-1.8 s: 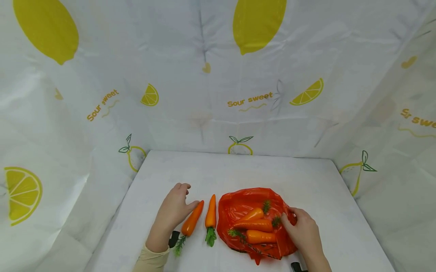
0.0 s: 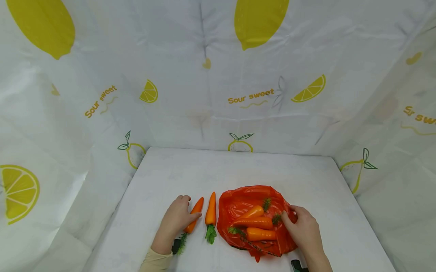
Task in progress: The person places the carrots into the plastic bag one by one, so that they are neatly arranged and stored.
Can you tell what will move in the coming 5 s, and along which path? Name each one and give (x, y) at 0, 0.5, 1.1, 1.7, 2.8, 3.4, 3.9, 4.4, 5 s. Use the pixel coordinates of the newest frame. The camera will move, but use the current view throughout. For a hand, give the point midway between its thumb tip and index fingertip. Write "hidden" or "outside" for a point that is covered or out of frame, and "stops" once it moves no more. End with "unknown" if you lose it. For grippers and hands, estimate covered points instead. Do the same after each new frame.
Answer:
orange carrot with feathery leaves: (194, 215) (194, 214) (194, 214) (192, 212) (187, 199) (186, 195) (187, 193) (190, 192) (196, 190)
left hand: (200, 210) (202, 213) (200, 215) (199, 213) (193, 200) (192, 196) (193, 194) (197, 193) (203, 192)

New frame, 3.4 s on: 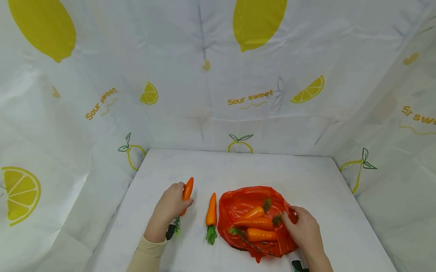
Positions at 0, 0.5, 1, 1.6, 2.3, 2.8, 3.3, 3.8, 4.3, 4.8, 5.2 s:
orange carrot with feathery leaves: (186, 196) (187, 194) (191, 192) (197, 191) (205, 191) (214, 194) (222, 194) (230, 197) (234, 198) (241, 201) (248, 205)
left hand: (192, 197) (194, 195) (198, 194) (204, 193) (213, 193) (221, 197) (228, 199) (236, 202) (240, 203) (246, 207) (251, 212)

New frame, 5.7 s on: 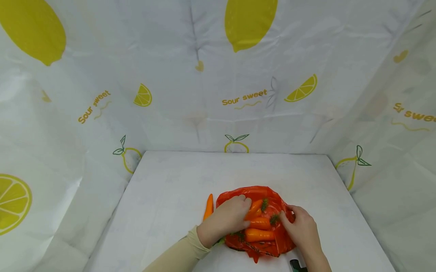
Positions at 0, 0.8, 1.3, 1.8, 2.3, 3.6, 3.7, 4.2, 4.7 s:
orange carrot with feathery leaves: (251, 211) (258, 216) (259, 216) (260, 217) (260, 217) (255, 216) (250, 219) stops
left hand: (255, 218) (261, 223) (262, 224) (263, 225) (262, 223) (258, 215) (255, 214) (239, 198) (221, 192)

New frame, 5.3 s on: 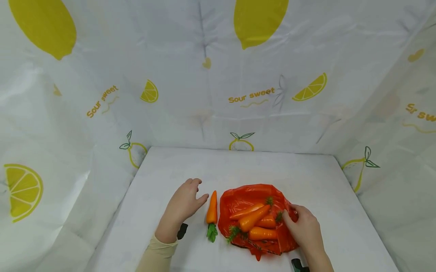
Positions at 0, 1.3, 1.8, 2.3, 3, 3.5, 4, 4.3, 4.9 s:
orange carrot with broad leaves: (212, 210) (212, 210) (213, 202) (213, 200) (210, 199) (204, 193) (200, 188) (200, 187) (205, 180)
left hand: (209, 191) (210, 198) (216, 204) (216, 210) (213, 209) (207, 201) (206, 194) (209, 192) (221, 189)

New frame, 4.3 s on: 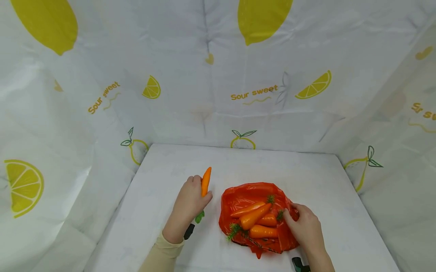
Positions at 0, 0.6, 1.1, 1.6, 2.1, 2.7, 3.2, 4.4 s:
orange carrot with broad leaves: (204, 187) (216, 183) (227, 186) (237, 188) (243, 193) (252, 201) (256, 206) (263, 215)
left hand: (210, 190) (222, 187) (232, 191) (241, 194) (248, 199) (254, 207) (259, 213) (265, 218)

